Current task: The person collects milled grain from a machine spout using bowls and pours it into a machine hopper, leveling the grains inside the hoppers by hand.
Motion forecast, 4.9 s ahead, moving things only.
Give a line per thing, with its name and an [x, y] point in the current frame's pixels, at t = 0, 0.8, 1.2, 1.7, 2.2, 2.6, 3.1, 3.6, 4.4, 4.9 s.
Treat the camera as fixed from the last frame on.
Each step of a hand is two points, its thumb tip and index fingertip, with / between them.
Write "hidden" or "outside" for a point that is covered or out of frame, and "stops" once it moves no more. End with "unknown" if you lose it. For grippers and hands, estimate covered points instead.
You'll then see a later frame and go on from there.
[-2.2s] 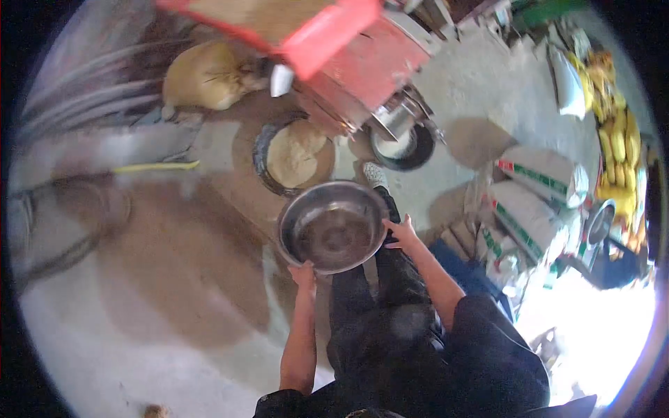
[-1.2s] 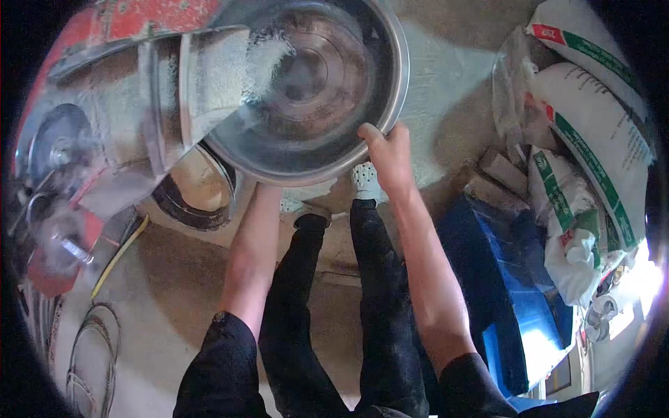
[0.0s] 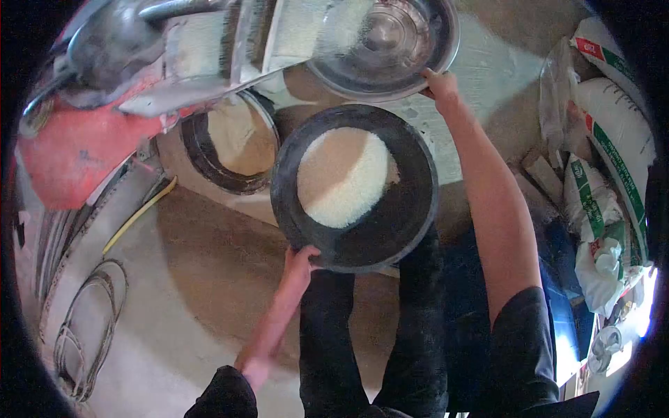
stainless steel bowl: [383, 33] [392, 44] stops
black plastic basin: [354, 188] [369, 181] [390, 163] [418, 146] [415, 184] [330, 292] [209, 380] outside outside outside
left hand: [316, 249]/[314, 239] [322, 274]/[319, 266] [312, 289]/[303, 264] [314, 293]/[308, 270] [327, 308]/[326, 288] [267, 368]/[262, 348] outside outside outside outside
right hand: [422, 70]/[423, 73] [393, 124]/[368, 115] [419, 155]/[334, 141] [474, 319]/[348, 223] [456, 122]/[406, 108] [285, 295]/[273, 269] outside outside unknown

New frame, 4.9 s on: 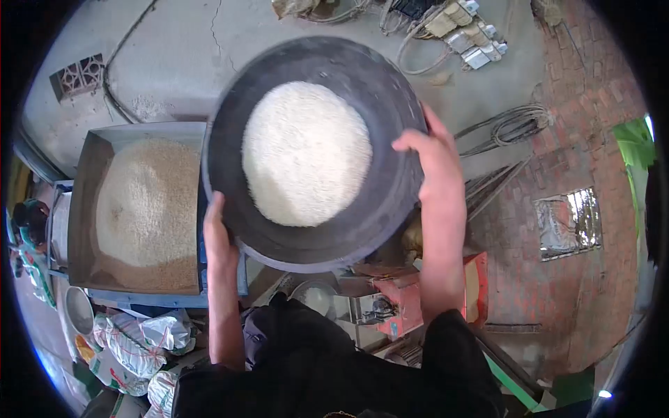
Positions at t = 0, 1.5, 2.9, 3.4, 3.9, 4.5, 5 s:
black plastic basin: [316, 154] [111, 137] [157, 92] [187, 97] [155, 133] [210, 138] [259, 226]
left hand: [217, 200]/[231, 191] [132, 166]/[139, 153] [196, 172]/[199, 159] [162, 221]/[164, 206] [156, 244]/[157, 232] [172, 267]/[179, 241] [141, 223]/[147, 201]

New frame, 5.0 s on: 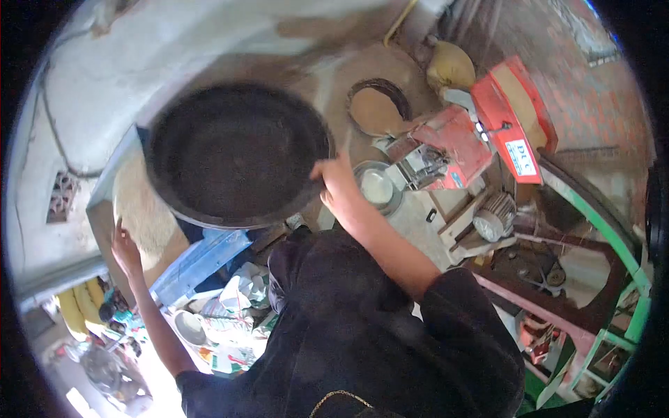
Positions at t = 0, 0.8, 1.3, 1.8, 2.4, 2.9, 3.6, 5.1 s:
stainless steel bowl: [374, 188] [374, 188] [361, 182] [341, 173] [319, 170] [354, 170] [179, 131] [71, 212]
black plastic basin: [239, 155] [372, 198] [378, 185] [382, 183] [376, 187] stops
left hand: [124, 232]/[118, 216] [336, 168]/[326, 162] [352, 188]/[349, 185] [325, 182]/[322, 183] [306, 191]/[300, 189] [323, 199]/[321, 197] [144, 216]/[149, 198] [121, 215]/[123, 200]
right hand: [315, 170]/[324, 148] [378, 223]/[380, 225] [379, 208]/[384, 206] [377, 206]/[382, 205] [373, 197]/[372, 205] [404, 177]/[404, 171] [143, 142]/[143, 87] [62, 300]/[50, 308]

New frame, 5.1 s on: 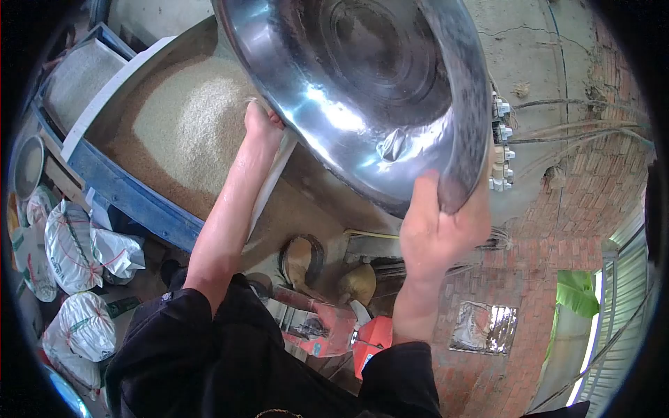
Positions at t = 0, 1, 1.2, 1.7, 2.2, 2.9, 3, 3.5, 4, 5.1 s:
stainless steel bowl: [361, 78] [377, 204] [368, 253] [335, 330] [267, 333] [252, 303] stops
black plastic basin: [259, 285] [259, 285] [259, 285] [259, 285] [259, 285] [259, 285] [259, 285] [267, 277] [271, 246] [322, 272]
left hand: [257, 99]/[270, 99] [266, 107]/[277, 76] [274, 109]/[287, 84] [292, 116]/[286, 93] [388, 192]/[385, 183] [273, 262]/[275, 259] [263, 269]/[263, 266] [254, 272]/[253, 270] [260, 229]/[256, 226] [302, 276]/[298, 275]
right hand: [441, 168]/[463, 107] [416, 280]/[431, 265] [398, 311]/[415, 299] [344, 345]/[356, 333] [270, 350]/[274, 354] [246, 324]/[245, 325] [244, 320]/[243, 321] [238, 311]/[238, 311] [241, 306]/[241, 308] [285, 304]/[278, 302]

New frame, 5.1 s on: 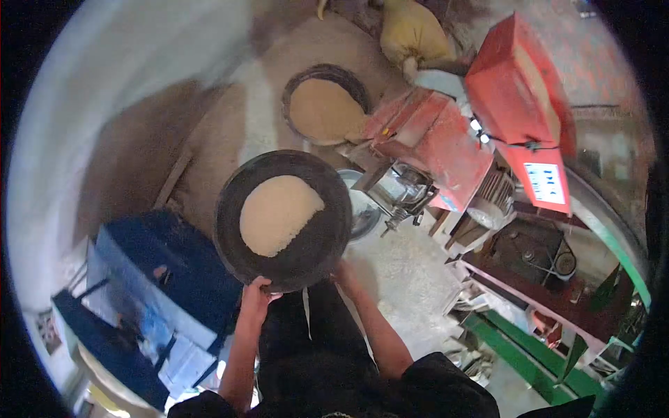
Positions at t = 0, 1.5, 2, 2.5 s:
black plastic basin: [283, 219] [54, 354] stops
left hand: [267, 281]/[269, 275] [116, 415]/[102, 401] unknown

